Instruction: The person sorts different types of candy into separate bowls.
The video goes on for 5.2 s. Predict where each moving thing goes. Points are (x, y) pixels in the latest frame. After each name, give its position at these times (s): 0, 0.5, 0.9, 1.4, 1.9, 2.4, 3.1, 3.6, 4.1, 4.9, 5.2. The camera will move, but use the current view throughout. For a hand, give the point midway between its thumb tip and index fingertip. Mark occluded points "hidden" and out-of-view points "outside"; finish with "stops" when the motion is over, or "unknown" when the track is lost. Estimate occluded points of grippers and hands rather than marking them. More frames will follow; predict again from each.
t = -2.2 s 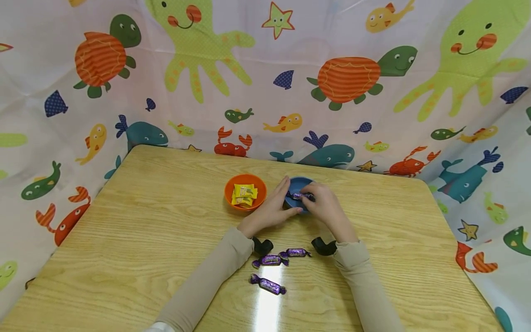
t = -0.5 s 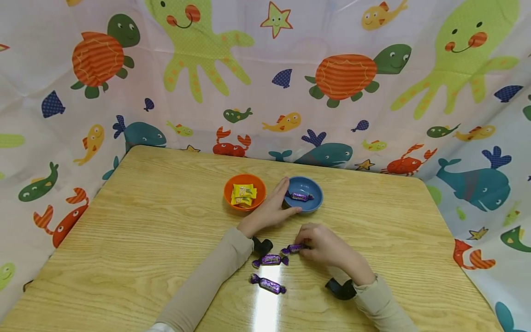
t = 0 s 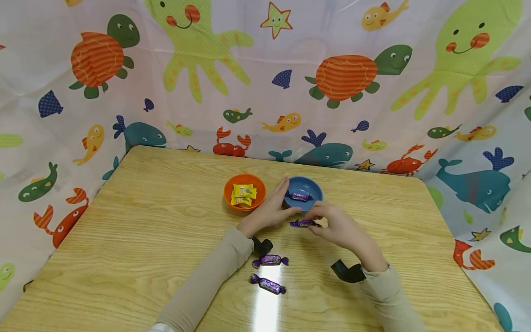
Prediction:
purple wrapped candy: (304, 223) (309, 191) (301, 195) (300, 197) stops
purple wrapped candy: (270, 260) (270, 260) (270, 260) (270, 260) (270, 260) (270, 260) (270, 259) (270, 261) (278, 255) (302, 193) (301, 188)
right hand: (307, 225) (310, 193) (304, 195) (303, 200) (303, 198) (295, 217) (276, 258) (278, 260) (286, 253) (308, 196) (306, 190)

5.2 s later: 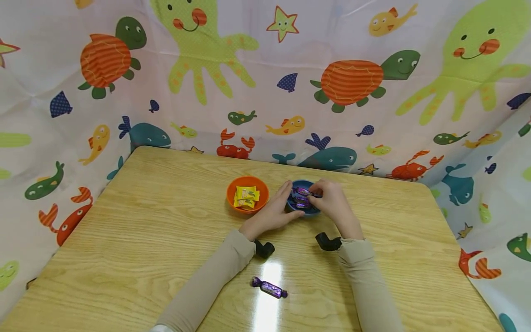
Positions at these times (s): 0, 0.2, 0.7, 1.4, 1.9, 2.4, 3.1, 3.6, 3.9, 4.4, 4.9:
purple wrapped candy: (270, 289) (270, 289) (270, 289) (270, 289) (270, 289) (270, 289) (268, 288) (270, 280) (277, 259) (297, 214) (304, 199)
right hand: (310, 194) (309, 192) (306, 196) (305, 196) (292, 227) (278, 270) (276, 289) (278, 282) (284, 262) (300, 217) (308, 202)

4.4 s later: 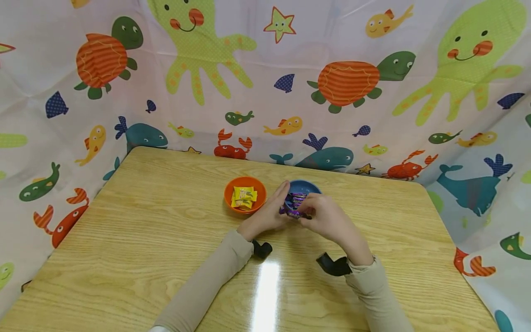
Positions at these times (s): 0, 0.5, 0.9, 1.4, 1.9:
purple wrapped candy: (295, 213) (302, 199) stops
right hand: (298, 217) (306, 201) (304, 202) (304, 199) (310, 192)

